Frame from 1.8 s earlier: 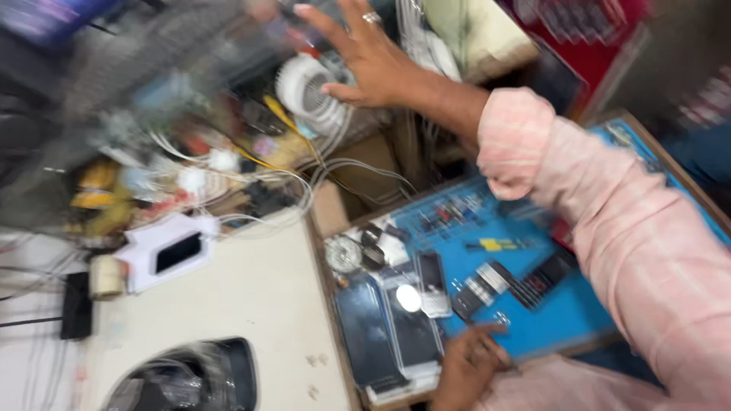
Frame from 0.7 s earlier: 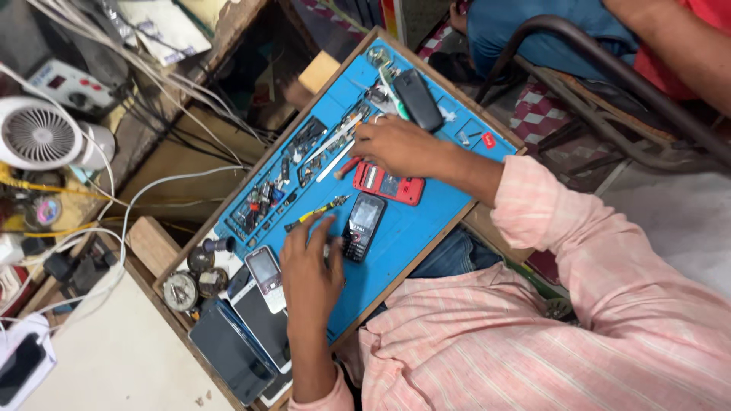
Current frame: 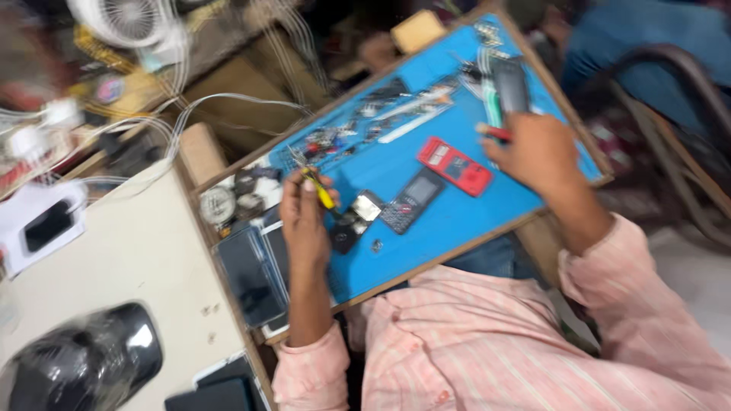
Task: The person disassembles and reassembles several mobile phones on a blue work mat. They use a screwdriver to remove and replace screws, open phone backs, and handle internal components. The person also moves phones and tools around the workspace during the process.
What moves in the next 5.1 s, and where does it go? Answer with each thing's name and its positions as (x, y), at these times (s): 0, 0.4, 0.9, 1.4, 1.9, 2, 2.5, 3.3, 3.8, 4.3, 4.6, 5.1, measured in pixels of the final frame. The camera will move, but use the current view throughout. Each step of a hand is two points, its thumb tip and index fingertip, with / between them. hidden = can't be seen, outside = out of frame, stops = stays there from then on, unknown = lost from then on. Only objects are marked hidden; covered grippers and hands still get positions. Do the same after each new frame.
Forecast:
yellow and black screwdriver: (321, 192) (315, 261) (363, 259) (340, 240) (349, 240) (351, 239) (340, 192) (338, 154) (422, 116) (385, 121) stops
red-handled screwdriver: (498, 134) (533, 111) (345, 245) (351, 260) (356, 274) (357, 277) hidden hidden hidden hidden (366, 136) (366, 136)
green and white toothbrush: (490, 97) (514, 93) (329, 229) (351, 242) (377, 248) (367, 236) (348, 173) (349, 146) (419, 110) (383, 111) stops
red phone with open back: (455, 167) (455, 167) (455, 167) (455, 167) (455, 167) (455, 167) (455, 167) (455, 167) (455, 167) (455, 167) (449, 160) (462, 139)
black phone with open back: (355, 221) (355, 221) (355, 221) (355, 221) (355, 221) (355, 221) (355, 221) (355, 221) (355, 221) (359, 206) (362, 195) (335, 224)
left hand: (313, 182)/(317, 173) (289, 247)/(301, 241) (327, 250)/(338, 225) (334, 244)/(350, 228) (351, 241)/(371, 223) (359, 244)/(365, 222) (333, 208)/(330, 174) (335, 158)/(336, 138) (407, 129)/(411, 106) (395, 166)/(377, 131) (399, 225)/(369, 188) (400, 220)/(384, 182)
right hand: (486, 146)/(513, 137) (516, 129)/(513, 137) (362, 252)/(333, 221) (381, 242)/(350, 231) (371, 288)/(328, 276) (376, 277)/(337, 258) (420, 227)/(400, 207) (457, 198)/(445, 177) (457, 199)/(446, 176) (453, 203)/(453, 163) (451, 199)/(456, 156) (464, 165)/(463, 130)

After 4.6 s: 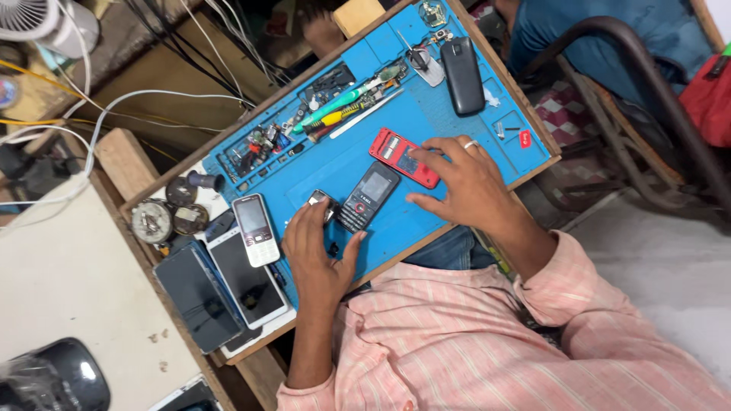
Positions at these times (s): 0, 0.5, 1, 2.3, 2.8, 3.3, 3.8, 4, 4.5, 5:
yellow and black screwdriver: (338, 115) (338, 115) (338, 115) (356, 112) (344, 161) (335, 174) (314, 206) (315, 192) (360, 151) (418, 181)
black keypad phone: (369, 196) (369, 201) (337, 225) stops
red phone with open back: (405, 158) (414, 140) (393, 161) stops
black phone with open back: (319, 208) (297, 243) (303, 225) (300, 252) (306, 240) (296, 200) stops
left hand: (362, 233)/(325, 200) (364, 227)/(341, 191) (307, 252)/(282, 229) (307, 273)/(272, 256) (310, 263)/(279, 239) (299, 263)/(274, 238) (286, 264)/(265, 248) (293, 262)/(271, 248) (328, 270)/(323, 258) (341, 263)/(327, 254)
right hand: (412, 200)/(412, 155) (421, 163)/(414, 128) (340, 130)/(329, 115) (355, 129)/(347, 119) (356, 170)/(345, 159) (335, 199)/(320, 168) (321, 222)/(304, 198) (326, 198)/(320, 188) (351, 171)/(349, 150) (406, 216)/(402, 171)

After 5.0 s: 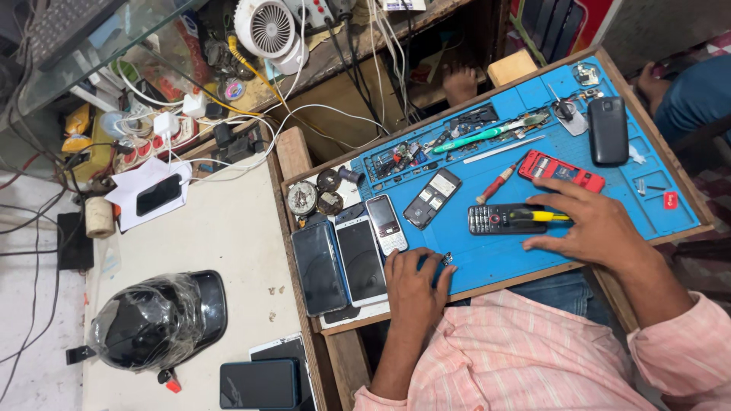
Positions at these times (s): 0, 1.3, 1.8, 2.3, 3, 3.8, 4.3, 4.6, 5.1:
yellow and black screwdriver: (544, 216) (562, 190) (522, 211) (526, 215) (524, 218) (518, 229) (511, 242) (515, 243) (513, 235)
small cluster of metal screws: (448, 258) (448, 258) (448, 258) (464, 244) hidden hidden hidden hidden hidden
left hand: (452, 268)/(441, 256) (454, 261)/(454, 250) (461, 254)/(445, 225) (464, 254)/(463, 237) (364, 197)/(356, 180) (476, 247)/(473, 239) (475, 257)/(470, 247) (473, 254)/(472, 248) (470, 244)/(467, 236)
right hand: (528, 243)/(534, 200) (546, 196)/(528, 199) (502, 218)/(500, 212) (503, 221)/(501, 215) (500, 225)/(501, 220) (496, 240)/(502, 234) (495, 254)/(485, 247) (507, 257)/(493, 238) (538, 230)/(531, 211)

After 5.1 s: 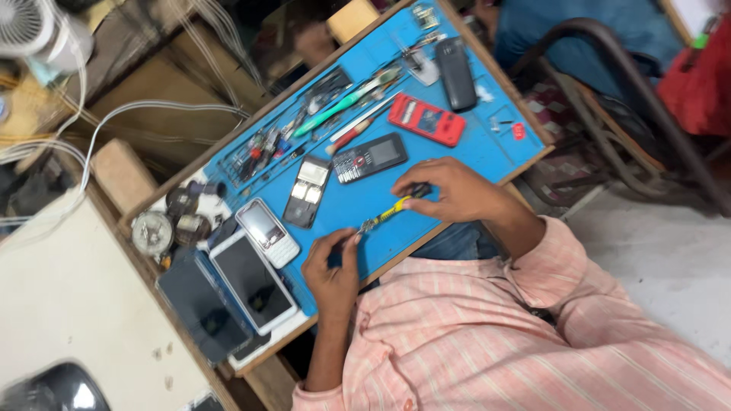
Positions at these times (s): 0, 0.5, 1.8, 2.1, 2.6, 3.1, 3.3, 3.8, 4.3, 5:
black keypad phone: (369, 158) (369, 158) (369, 158) (369, 158) (360, 159) (370, 163) (360, 185) (347, 193) (335, 194) (334, 189)
red phone with open back: (427, 120) (427, 120) (382, 106) (338, 150) (355, 155) (366, 163) (358, 184) (346, 197) (334, 203) (334, 211)
black phone with open back: (307, 191) (307, 191) (307, 191) (307, 191) (307, 191) (344, 194) (338, 195) (328, 199) (318, 197) (314, 194)
dark phone with smooth back cover: (456, 73) (446, 81) (410, 95) (370, 131) (385, 144) (397, 152) (385, 169) (370, 183) (359, 188) (360, 194)
left hand: (353, 237)/(348, 231) (357, 241)/(350, 231) (343, 246)/(332, 232) (346, 251)/(335, 241) (357, 241)/(345, 229) (335, 227)/(312, 193) (344, 226)/(314, 190) (363, 269)/(357, 259) (354, 266)/(346, 255) (364, 256)/(338, 232)
right hand: (408, 204)/(397, 188) (439, 110)/(461, 71) (400, 128)/(410, 115) (357, 165)/(349, 139) (375, 181)/(364, 141) (387, 189)/(384, 146) (381, 205)/(371, 166) (373, 214)/(346, 178) (360, 221)/(340, 186) (360, 220)/(336, 179)

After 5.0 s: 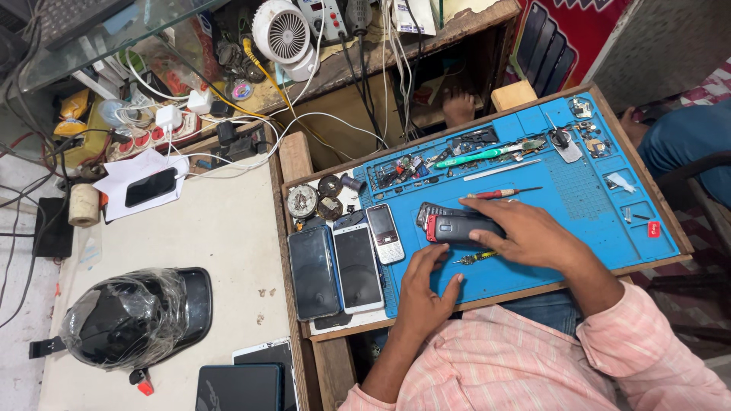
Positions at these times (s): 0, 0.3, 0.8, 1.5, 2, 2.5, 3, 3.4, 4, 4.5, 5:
black keypad phone: (445, 217) (447, 216) (446, 223) (447, 218) (458, 218) (458, 217) (437, 210) (421, 205) (420, 214) (424, 206) (422, 216)
red phone with open back: (447, 228) (444, 229) (447, 235) (455, 226) (461, 228) (457, 226) (436, 221) (418, 216) (417, 226) (418, 214) (412, 223)
black phone with open back: (428, 212) (428, 211) (435, 213) (439, 210) (452, 211) (452, 209) (430, 200) (420, 196) (426, 207) (434, 203) (431, 216)
dark phone with smooth back cover: (468, 229) (465, 232) (455, 243) (461, 234) (466, 238) (461, 234) (440, 232) (420, 229) (414, 235) (413, 222) (402, 224)
left hand: (460, 276)/(446, 245) (458, 269)/(443, 246) (449, 264)/(441, 257) (446, 253)/(404, 212) (452, 250)/(427, 205) (440, 247)/(421, 198) (431, 238)/(415, 199) (429, 258)/(410, 221) (438, 260)/(407, 220) stops
right hand: (469, 243)/(461, 202) (466, 251)/(460, 206) (458, 261)/(444, 207) (470, 248)/(453, 202) (473, 250)/(455, 199) (464, 248)/(457, 192) (449, 250)/(445, 191) (424, 248)/(429, 193) (422, 262)/(426, 199) (419, 252)/(427, 191) (422, 264)/(430, 193)

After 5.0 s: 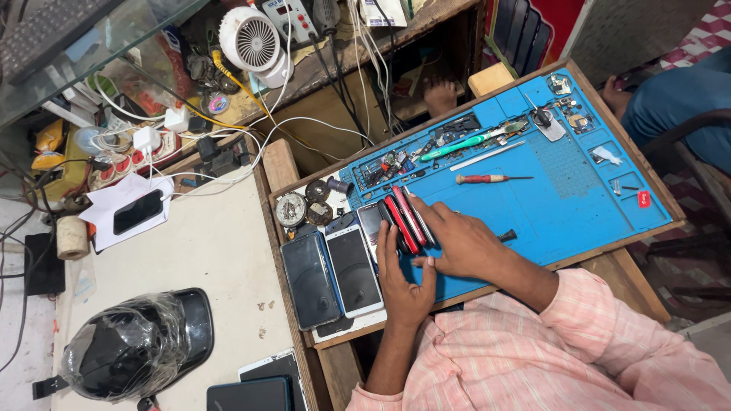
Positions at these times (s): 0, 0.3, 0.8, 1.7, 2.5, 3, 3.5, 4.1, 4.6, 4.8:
yellow and black screwdriver: (501, 237) (501, 237) (501, 237) (501, 237) (471, 250) (479, 244) (492, 234) (519, 227) (515, 238) (542, 200)
right hand: (415, 266)/(414, 193) (419, 266)/(414, 193) (427, 262)/(411, 198) (448, 268)/(431, 207) (479, 254)/(477, 243) (481, 250)/(478, 237) (491, 246)/(486, 228) (503, 245)/(503, 230) (478, 265)/(475, 255) (497, 212)/(485, 218)

